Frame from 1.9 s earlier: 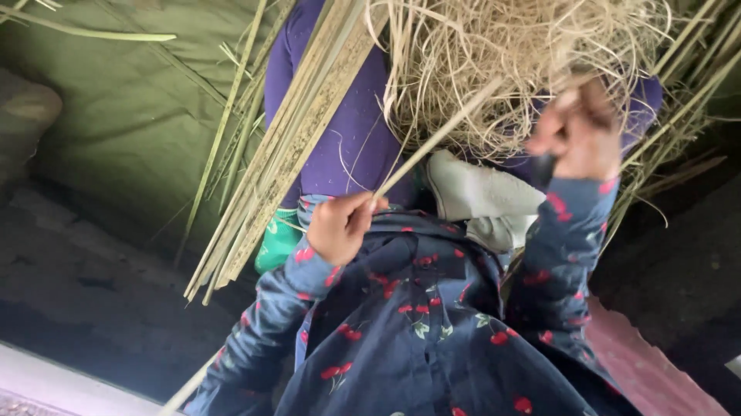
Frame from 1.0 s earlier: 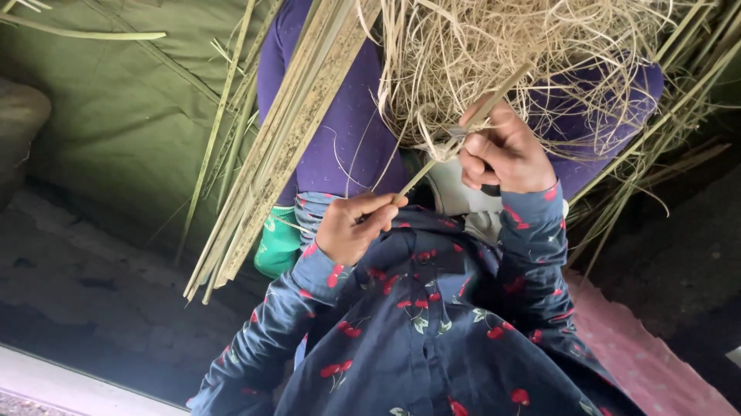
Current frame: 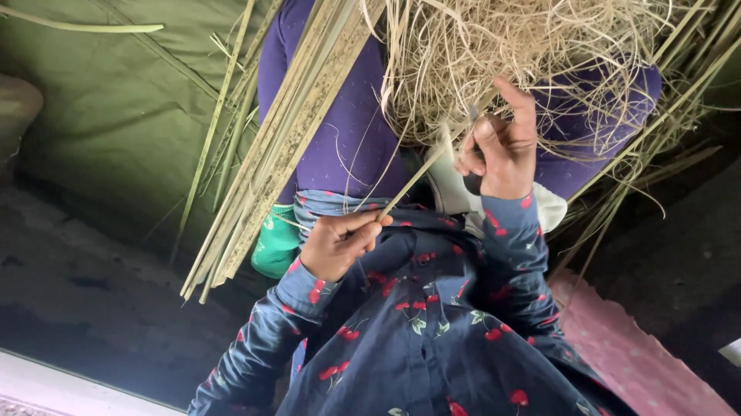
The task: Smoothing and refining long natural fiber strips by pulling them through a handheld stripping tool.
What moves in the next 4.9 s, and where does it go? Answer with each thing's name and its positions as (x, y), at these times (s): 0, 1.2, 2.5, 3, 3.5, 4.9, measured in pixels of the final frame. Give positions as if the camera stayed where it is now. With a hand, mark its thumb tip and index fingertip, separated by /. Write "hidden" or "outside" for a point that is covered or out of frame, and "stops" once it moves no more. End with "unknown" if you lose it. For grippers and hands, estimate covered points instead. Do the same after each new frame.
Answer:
long thin pale bamboo strip: (399, 196) (404, 185) (395, 146) (371, 164) (393, 162) (345, 177)
knife with curved black handle: (475, 150) (477, 153) (480, 100) (513, 121) (446, 151) (615, 138)
left hand: (376, 230)/(387, 220) (381, 212)/(392, 206) (380, 161)/(390, 162) (355, 177)/(364, 179) (371, 180)/(383, 176) (332, 196)/(344, 191)
right hand: (482, 127)/(504, 80) (475, 128)/(534, 58) (479, 87)/(468, 70) (528, 69)/(522, 76) (443, 128)/(435, 116) (655, 61)/(658, 42)

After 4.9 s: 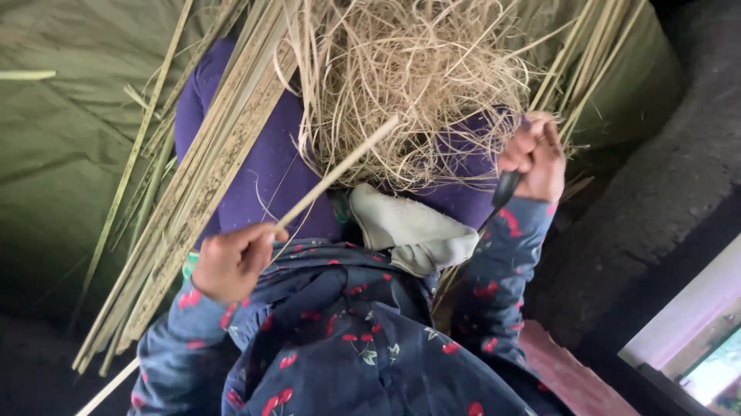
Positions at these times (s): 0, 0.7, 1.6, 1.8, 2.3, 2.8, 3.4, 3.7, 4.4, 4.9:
long thin pale bamboo strip: (289, 216) (346, 223) (349, 194) (325, 186) (327, 192) (351, 169) (331, 209) (316, 211) (335, 209) (308, 206)
knife with curved black handle: (509, 179) (413, 165) (423, 162) (422, 168) (398, 162) (347, 197) (422, 151) (418, 166) (441, 173) (397, 163)
left hand: (275, 235)/(288, 230) (327, 239)/(337, 229) (329, 202)/(345, 204) (307, 202)/(318, 203) (315, 201)/(317, 211) (337, 183)/(336, 197) (319, 217)/(321, 232) (312, 217)/(308, 224) (324, 219)/(312, 242) (300, 209)/(293, 231)
right hand: (527, 124)/(527, 111) (438, 106)/(416, 115) (463, 106)/(447, 103) (459, 118)/(436, 103) (414, 125)/(399, 116) (357, 179)/(341, 158) (434, 128)/(420, 124) (427, 140)/(415, 134) (467, 125)/(458, 113) (407, 169)/(418, 117)

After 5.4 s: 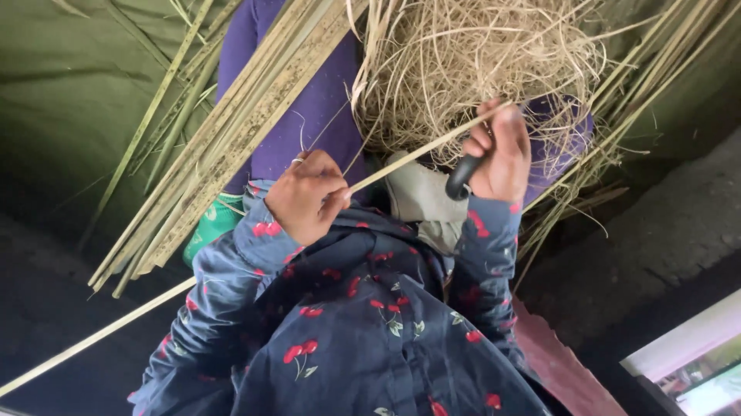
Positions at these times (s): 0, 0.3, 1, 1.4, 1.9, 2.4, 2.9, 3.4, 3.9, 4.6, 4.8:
long thin pale bamboo strip: (357, 187) (252, 241) (240, 227) (241, 227) (241, 226) (242, 226) (243, 223) (242, 225) (241, 240) (238, 234) (237, 215)
knife with curved black handle: (469, 164) (450, 148) (421, 153) (421, 153) (421, 153) (421, 153) (421, 153) (450, 126) (447, 126) (440, 128) (446, 134)
left hand: (355, 184)/(347, 194) (433, 128)/(436, 106) (403, 113)/(418, 101) (417, 105)/(420, 99) (414, 106)/(419, 101) (413, 106)/(418, 98) (411, 103)/(417, 96) (411, 107)/(415, 104) (431, 126)/(436, 128) (443, 122)/(423, 149) (446, 127)/(414, 150)
right hand: (508, 110)/(495, 106) (457, 109)/(451, 97) (582, 163)/(507, 90) (553, 141)/(503, 141) (499, 121)/(478, 135) (533, 156)/(504, 189) (478, 144)/(484, 105) (451, 116)/(454, 96) (451, 131)/(464, 92) (446, 134)/(447, 100) (451, 133)/(444, 104)

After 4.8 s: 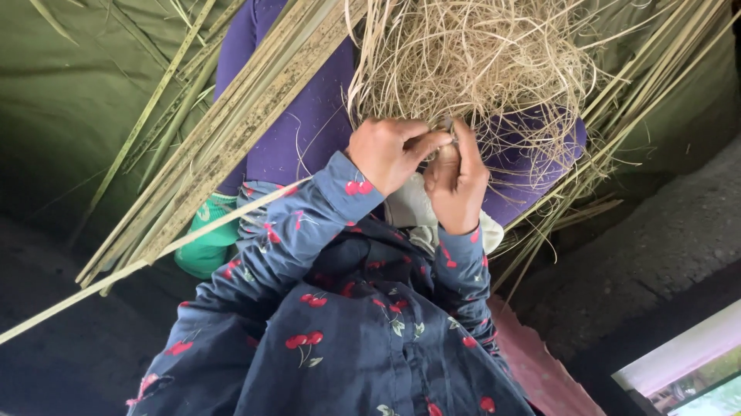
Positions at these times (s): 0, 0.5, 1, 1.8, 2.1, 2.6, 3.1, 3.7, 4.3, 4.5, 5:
long thin pale bamboo strip: (237, 214) (239, 232) (239, 225) (244, 229) (245, 226) (245, 234) (244, 230) (248, 218) (247, 242) (248, 229) (251, 247)
knife with curved black handle: (446, 139) (442, 134) (444, 140) (450, 167) (441, 155) (450, 155) (458, 161) (451, 173) (448, 140) (448, 140) (448, 155)
left hand: (443, 136)/(411, 156) (441, 140)/(425, 147) (440, 138)/(421, 157) (427, 140)/(444, 135) (435, 138)/(454, 138) (443, 159)/(460, 132) (455, 162)/(461, 142) (457, 149)/(457, 143) (443, 141)/(455, 117) (443, 137)/(449, 125) (446, 132)/(448, 106)
right hand: (447, 141)/(441, 114) (444, 147)/(458, 108) (442, 152)/(455, 118) (467, 150)/(489, 112) (450, 159)/(480, 120) (450, 161)/(481, 125) (459, 164)/(482, 132) (467, 155)/(480, 123) (448, 147)/(475, 111) (447, 146)/(472, 111) (456, 139)/(460, 112)

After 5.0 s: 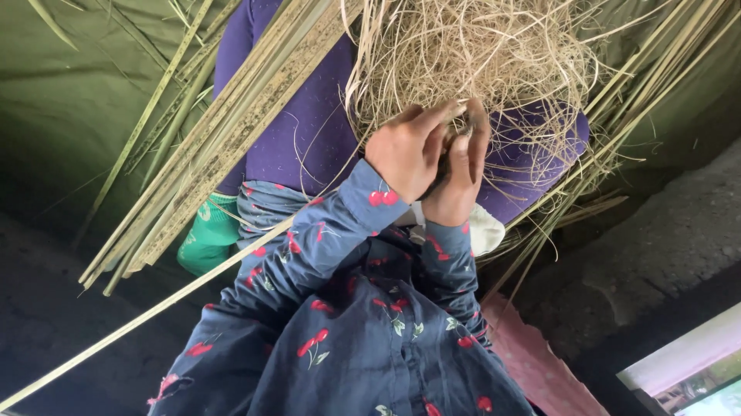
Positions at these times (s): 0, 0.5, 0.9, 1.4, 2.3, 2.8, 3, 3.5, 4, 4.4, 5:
long thin pale bamboo strip: (249, 250) (255, 261) (334, 217) (386, 163) (507, 37) (479, 82) (504, 26) (448, 102) (415, 103) (380, 132) (384, 154)
knife with curved black handle: (446, 156) (486, 160) (568, 159) (534, 145) (450, 111) (501, 76) (467, 75) (482, 105) (471, 100) (513, 94) (498, 133)
left hand: (446, 130)/(447, 104) (446, 161)/(457, 139) (511, 202)/(517, 176) (550, 157)/(719, 154) (404, 135)/(404, 141) (335, 194)/(329, 202) (360, 156)/(365, 149) (324, 128)/(309, 138) (356, 127)/(346, 131) (280, 139)/(263, 147) (345, 164)/(328, 167)
right hand: (456, 138)/(460, 109) (519, 122)/(503, 127) (631, 145)/(624, 151) (479, 210)/(477, 204) (453, 73)/(425, 86) (526, 31)/(500, 51) (480, 42)/(459, 55) (513, 68)/(485, 86) (492, 70)/(456, 78) (549, 53)/(512, 77) (527, 106)/(481, 114)

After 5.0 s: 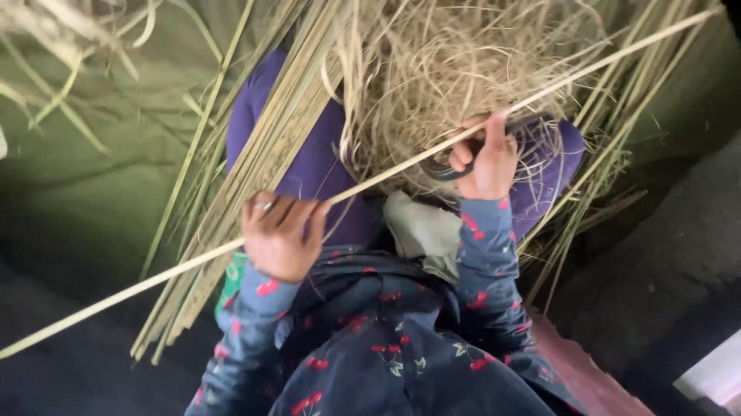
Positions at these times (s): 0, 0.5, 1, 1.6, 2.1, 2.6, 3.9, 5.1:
long thin pale bamboo strip: (370, 183) (380, 165) (369, 177) (362, 216) (364, 177) (357, 185) (217, 300) (227, 290)
knife with curved black handle: (480, 143) (451, 149) (491, 131) (498, 127) (421, 147) (421, 147) hidden (409, 146)
left hand: (333, 200)/(320, 204) (379, 171)/(357, 178) (359, 178)/(325, 195) (355, 212)/(328, 229) (355, 185)/(348, 191) (350, 198)/(354, 195) (381, 136)/(394, 126) (395, 139)/(397, 162)
right hand: (503, 114)/(461, 128) (481, 120)/(432, 139) (530, 98)/(493, 118) (532, 79)/(510, 110) (417, 120)/(393, 133) (440, 110)/(402, 133) (388, 126)/(396, 124) (417, 164)/(423, 107)

